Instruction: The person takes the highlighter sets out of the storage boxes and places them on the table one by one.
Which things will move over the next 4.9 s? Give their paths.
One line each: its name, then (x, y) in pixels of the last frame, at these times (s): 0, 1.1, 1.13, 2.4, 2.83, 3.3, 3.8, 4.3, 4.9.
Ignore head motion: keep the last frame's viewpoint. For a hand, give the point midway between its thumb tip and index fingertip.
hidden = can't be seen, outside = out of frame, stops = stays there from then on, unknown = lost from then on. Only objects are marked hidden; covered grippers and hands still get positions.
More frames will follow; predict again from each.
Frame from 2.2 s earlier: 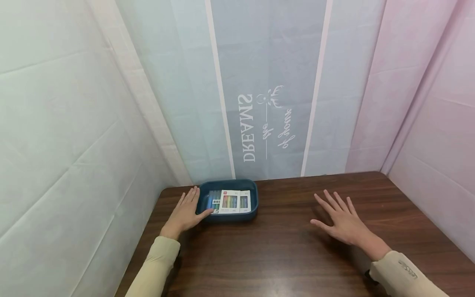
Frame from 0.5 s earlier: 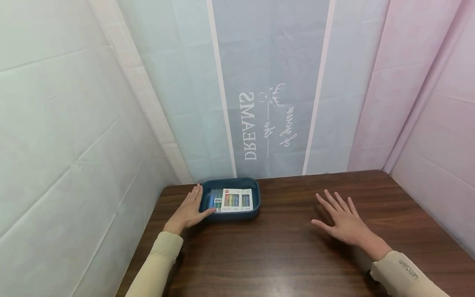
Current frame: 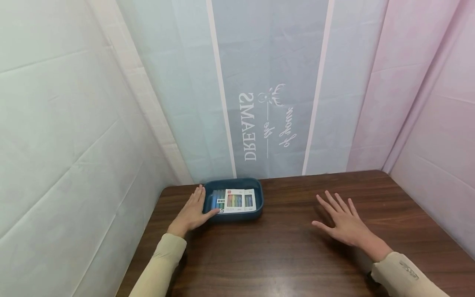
dark blue plastic storage box: (232, 199) hidden hidden (257, 200) (262, 199) (265, 198) (269, 198) stops

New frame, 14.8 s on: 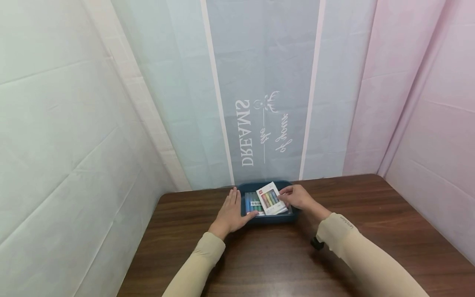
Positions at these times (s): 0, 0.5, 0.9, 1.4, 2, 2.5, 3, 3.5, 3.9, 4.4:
white box of highlighters: (270, 197) (272, 193) (274, 192) (274, 192) (277, 195) (278, 201) (278, 208) (277, 216) (276, 226) (272, 236)
right hand: (284, 197) (286, 192) (287, 191) (288, 191) (291, 194) (293, 200) (293, 207) (293, 215) (291, 224) (287, 234)

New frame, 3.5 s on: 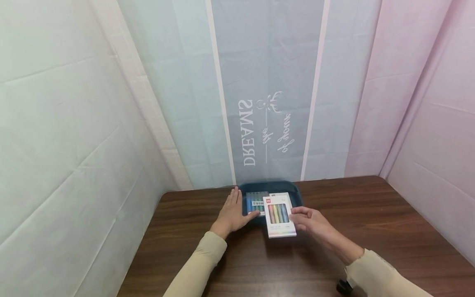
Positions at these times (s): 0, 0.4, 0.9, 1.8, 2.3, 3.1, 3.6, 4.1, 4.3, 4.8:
white box of highlighters: (279, 216) (278, 225) (273, 235) (266, 252) (260, 256) (253, 261) (251, 262) stops
right hand: (295, 215) (292, 224) (288, 234) (281, 253) (275, 257) (267, 263) stops

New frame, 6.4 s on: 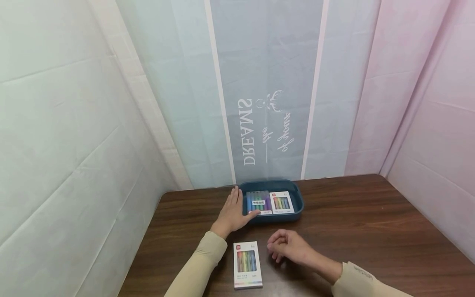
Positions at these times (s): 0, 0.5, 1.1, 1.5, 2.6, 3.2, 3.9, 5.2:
right hand: (272, 249) (279, 233) (285, 216) (287, 209) (288, 201) (289, 200) (288, 201) (283, 205)

